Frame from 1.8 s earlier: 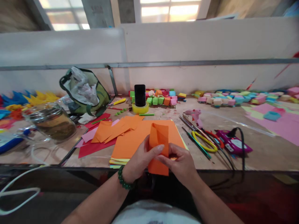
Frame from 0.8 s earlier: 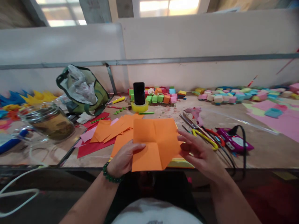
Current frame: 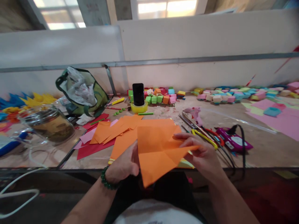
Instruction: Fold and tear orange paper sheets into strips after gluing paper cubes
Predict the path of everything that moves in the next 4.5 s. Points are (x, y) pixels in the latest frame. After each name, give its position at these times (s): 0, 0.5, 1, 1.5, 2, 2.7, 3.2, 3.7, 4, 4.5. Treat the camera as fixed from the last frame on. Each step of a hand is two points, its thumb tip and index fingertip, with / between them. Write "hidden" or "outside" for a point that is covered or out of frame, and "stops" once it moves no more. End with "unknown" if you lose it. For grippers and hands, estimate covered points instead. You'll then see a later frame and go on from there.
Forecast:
orange square paper sheet: (161, 151) (165, 138) (161, 143) (157, 143) (154, 145) (155, 152) (158, 149) (153, 150) (153, 145) (148, 143)
left hand: (142, 168)/(154, 137) (157, 157)/(156, 139) (150, 144)/(149, 144) (149, 142)/(153, 141) (144, 144)/(140, 127) (132, 150)/(143, 147) (143, 156)/(150, 154) (139, 156)/(142, 159) (137, 149)/(136, 155) (137, 143)/(136, 150)
right hand: (178, 149)/(181, 150) (177, 142)/(182, 129) (177, 144)/(181, 128) (169, 145)/(171, 128) (169, 143)/(164, 147) (175, 150)/(165, 150) (180, 154)/(167, 151) (173, 149)/(165, 149) (168, 144)/(171, 148) (158, 141)/(164, 136)

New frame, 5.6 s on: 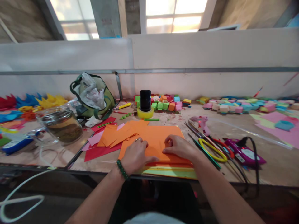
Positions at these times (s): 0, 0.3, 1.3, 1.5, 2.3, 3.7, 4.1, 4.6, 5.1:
orange square paper sheet: (156, 152) (161, 154) (164, 168) (164, 168) (163, 153) (162, 155) (166, 155) (161, 158) (162, 158)
left hand: (157, 159)/(148, 150) (157, 159)/(153, 149) (166, 153)/(165, 157) (165, 154)/(165, 157) (156, 148)/(162, 141) (156, 162)/(159, 166) (152, 163)/(158, 164) (131, 160)/(141, 157) (131, 160)/(141, 158)
right hand: (164, 151)/(166, 143) (164, 150)/(166, 141) (169, 153)/(169, 161) (169, 154)/(167, 160) (166, 143)/(168, 149) (170, 166)/(170, 169) (193, 168)/(184, 170) (199, 169)/(186, 169) (200, 169)/(188, 169)

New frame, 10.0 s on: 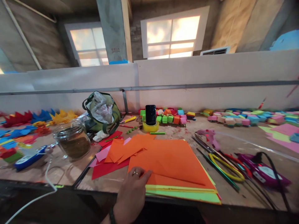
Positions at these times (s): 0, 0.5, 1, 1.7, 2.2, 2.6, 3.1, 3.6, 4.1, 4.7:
orange square paper sheet: (166, 172) (164, 170) (169, 169) (169, 168) (175, 172) (178, 179) (174, 181) (173, 174) (173, 167) (170, 166)
left hand: (140, 181)/(151, 170) (144, 180)/(153, 173) (166, 167)/(162, 157) (161, 169)/(156, 162) (164, 170)/(162, 172) (173, 170)/(169, 174) (173, 160)/(173, 167) (167, 157)/(168, 156) (167, 178)/(172, 177) (169, 196)/(174, 181)

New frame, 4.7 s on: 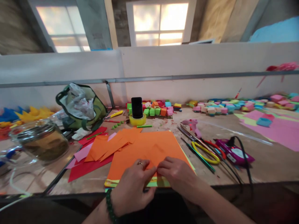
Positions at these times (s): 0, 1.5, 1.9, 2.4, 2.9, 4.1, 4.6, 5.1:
orange square paper sheet: (155, 158) (157, 164) (160, 163) (157, 164) (151, 166) (164, 174) (151, 159) (150, 163)
left hand: (152, 187)/(158, 172) (133, 178)/(134, 171) (150, 168)/(144, 151) (146, 171)/(148, 165) (142, 164)/(145, 171) (141, 185)/(160, 181) (136, 171)/(146, 169) (137, 174)/(147, 173)
right hand: (161, 173)/(158, 175) (200, 174)/(189, 174) (198, 168)/(190, 168) (166, 153)/(168, 153) (167, 155)/(157, 153) (184, 172)/(179, 171) unknown

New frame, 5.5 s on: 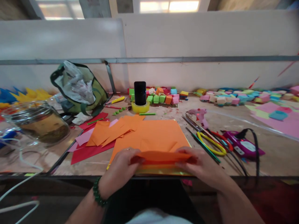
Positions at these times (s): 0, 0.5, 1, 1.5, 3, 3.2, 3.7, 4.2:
orange square paper sheet: (161, 155) (160, 152) (164, 156) (165, 153) (160, 153) (159, 152) (155, 151) (153, 151)
left hand: (142, 159)/(145, 160) (145, 150)/(142, 135) (155, 156)/(148, 146) (154, 152)/(153, 152) (143, 146)/(135, 158) (142, 146)/(135, 157) (140, 146)/(140, 133) (140, 161)/(152, 163)
right hand: (177, 161)/(175, 159) (176, 150)/(179, 136) (178, 156)/(179, 148) (177, 150)/(180, 145) (177, 144)/(179, 131) (175, 144)/(177, 131) (166, 144)/(166, 134) (168, 147)/(159, 138)

